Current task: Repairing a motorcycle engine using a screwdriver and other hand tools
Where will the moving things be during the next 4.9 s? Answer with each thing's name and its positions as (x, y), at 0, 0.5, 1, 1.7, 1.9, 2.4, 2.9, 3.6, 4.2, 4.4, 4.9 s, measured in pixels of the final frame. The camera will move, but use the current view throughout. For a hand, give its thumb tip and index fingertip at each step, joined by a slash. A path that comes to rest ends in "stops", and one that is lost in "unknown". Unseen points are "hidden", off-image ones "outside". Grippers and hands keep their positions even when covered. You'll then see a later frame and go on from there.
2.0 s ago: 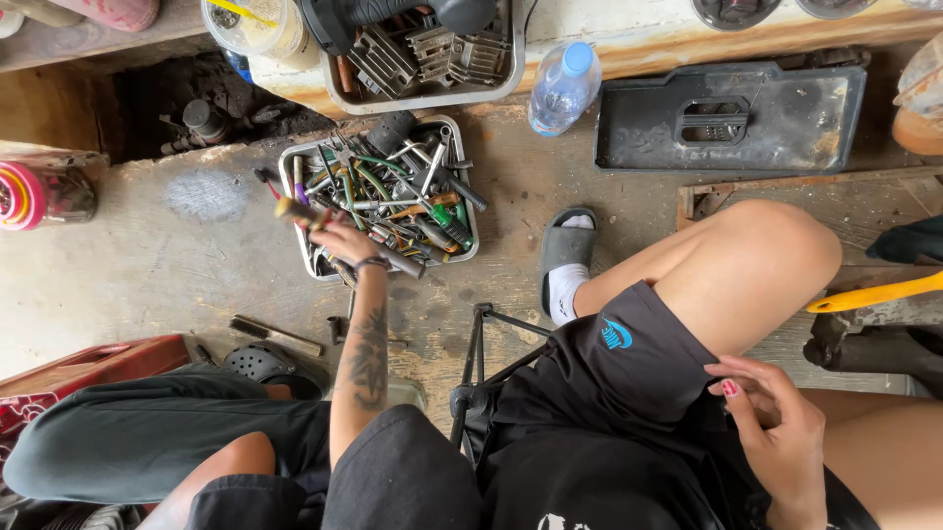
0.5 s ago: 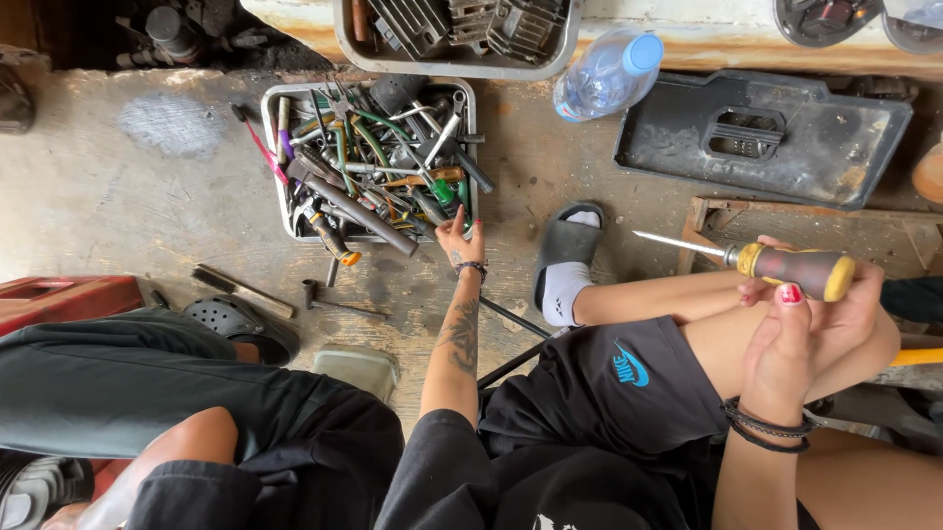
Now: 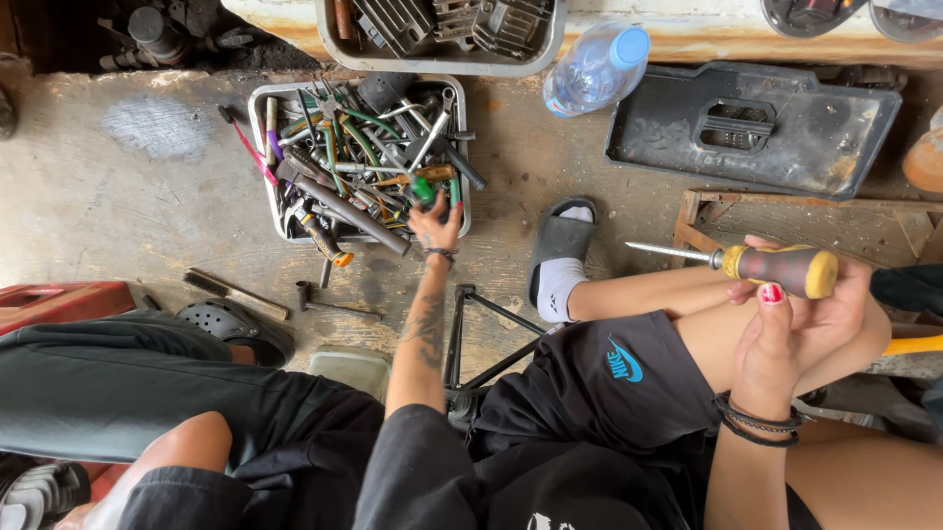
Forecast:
stubby yellow and brown screwdriver: (751, 264) (743, 263) (736, 262) (740, 259) (738, 258) (744, 254) (804, 265) (855, 393) outside (934, 520) outside
gray and orange flathead screwdriver: (421, 205) (421, 205) (421, 206) (406, 219) (394, 229) (429, 230) (534, 236) (736, 322) (828, 399) (824, 409) (867, 514)
green-handled screwdriver: (423, 191) (353, 199) (362, 198) stops
left hand: (459, 203)/(441, 192) (383, 220)/(365, 199) (430, 214)/(420, 195) (417, 212)/(411, 197) (387, 242)/(383, 226) (424, 255)/(413, 237) (554, 239)/(524, 240) (871, 384)/(848, 299) outside outside outside
right hand: (773, 282)/(811, 265) (761, 280)/(803, 262) (753, 278)/(793, 259) (754, 278)/(795, 259) (752, 276)/(793, 250) (765, 271)/(816, 240) (827, 309)/(862, 278) (867, 468)/(887, 420) outside outside outside

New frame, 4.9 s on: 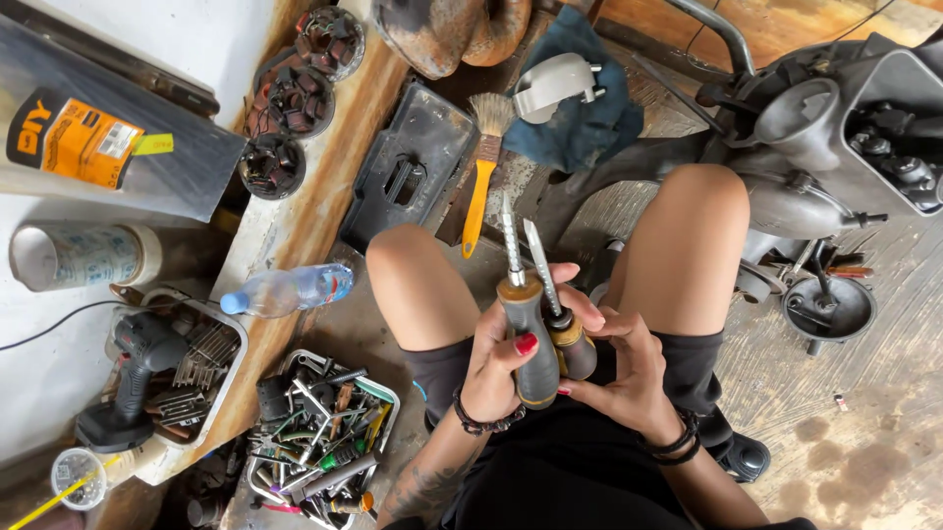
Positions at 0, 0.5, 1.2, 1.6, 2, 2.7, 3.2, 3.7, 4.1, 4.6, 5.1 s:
stubby yellow and brown screwdriver: (564, 327) (589, 335) (625, 348) (666, 355) (631, 359) (610, 390) (613, 385) (623, 390) (615, 388) (595, 378) (458, 375)
gray and orange flathead screwdriver: (525, 319) (656, 325) outside outside outside (781, 333) (478, 391) (483, 406) (476, 405) (451, 409) (128, 494)
left hand: (534, 341)/(571, 263) (626, 350)/(615, 278) (646, 351)/(645, 296) (602, 334)/(572, 290) (608, 349)/(575, 298) (487, 327)/(486, 322) (476, 331)/(476, 321) (510, 350)/(503, 333) (516, 358)/(514, 343) (498, 346)/(493, 301) (322, 360)/(313, 346)
right hand: (556, 387)/(589, 332) (593, 356)/(593, 352) (624, 384)/(625, 350) (648, 374)/(630, 354) (613, 398)/(592, 358) (575, 428)/(576, 386) (584, 424)/(581, 382) (597, 432)/(593, 388) (591, 432)/(590, 393) (573, 428)/(581, 388) (444, 404)/(443, 387)

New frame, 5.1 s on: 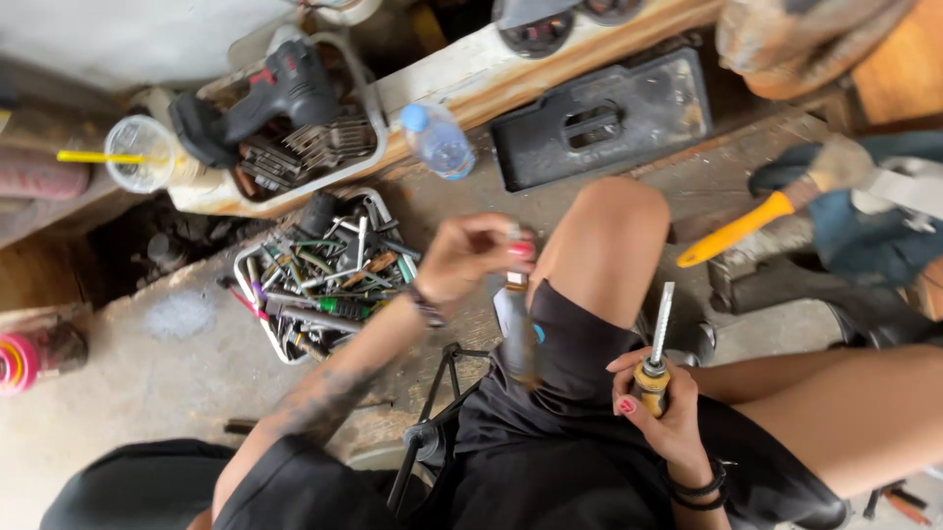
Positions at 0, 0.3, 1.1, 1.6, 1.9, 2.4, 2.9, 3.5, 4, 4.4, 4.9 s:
stubby yellow and brown screwdriver: (651, 377) (623, 316) (595, 289) (600, 288) (601, 289) (607, 288) (599, 287) (601, 285) (596, 289) stops
gray and orange flathead screwdriver: (519, 324) (278, 295) (314, 283) (322, 276) (322, 276) (322, 276) (322, 276) hidden hidden hidden hidden
left hand: (521, 257)/(520, 237) (332, 273)/(328, 271) (338, 282)/(335, 285) (324, 299)/(324, 305) (356, 293)/(352, 290) (356, 326)/(331, 339) (345, 318)/(350, 321) (353, 293)/(322, 314) (400, 269)/(395, 257) (402, 279)/(401, 272) (406, 264)/(400, 261)
right hand: (619, 390)/(614, 370) (608, 330)/(600, 320) (579, 303)/(574, 304) (585, 304)/(581, 300) (585, 301)/(584, 300) (591, 304)/(586, 299) (584, 303)/(580, 299) (585, 301)/(583, 296) (582, 304)/(577, 299) (581, 306)/(572, 303) (575, 307)/(569, 304)

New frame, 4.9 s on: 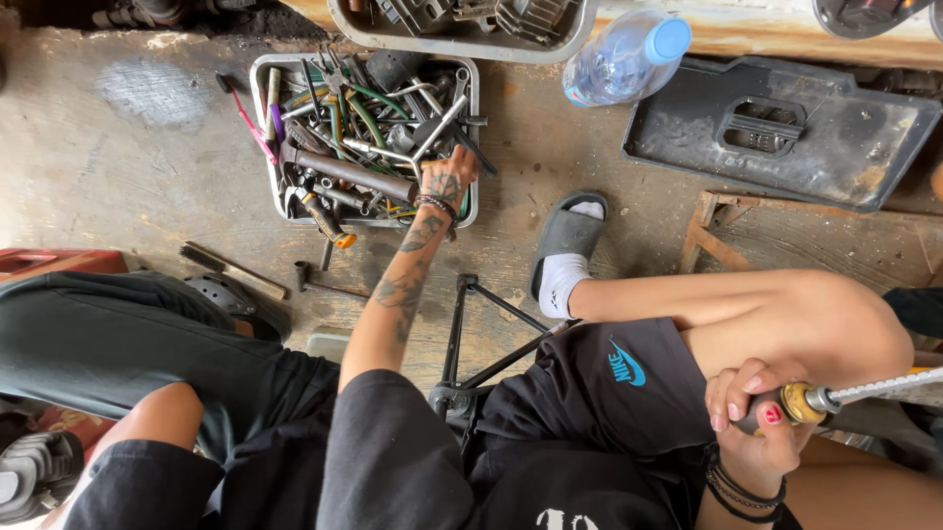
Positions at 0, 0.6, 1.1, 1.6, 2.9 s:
stubby yellow and brown screwdriver: (799, 403) (795, 405) (797, 406) (798, 409) (781, 376)
wooden-handled screwdriver: (460, 159) (437, 198) (449, 200) (459, 191) hidden
left hand: (472, 168)/(467, 161) (399, 146)/(425, 153) (405, 147)/(421, 139) (412, 141)/(435, 140) (476, 188)/(473, 173)
right hand: (766, 407)/(753, 393) (760, 405)/(749, 393) (763, 407)/(751, 395) (763, 410)/(751, 396) (812, 401)/(761, 340)

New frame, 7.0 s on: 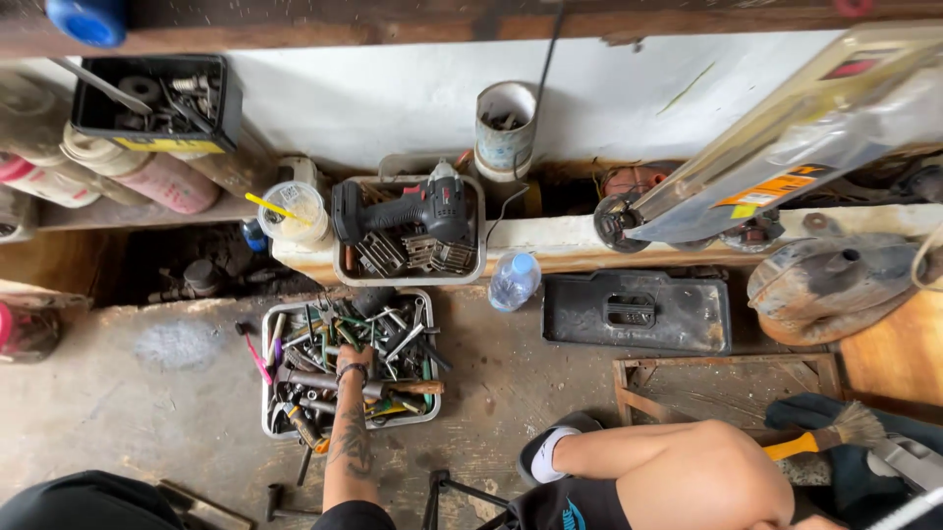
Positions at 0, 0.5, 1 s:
left hand: (375, 340)/(361, 346) (489, 389)/(466, 380) (895, 472)/(908, 445)

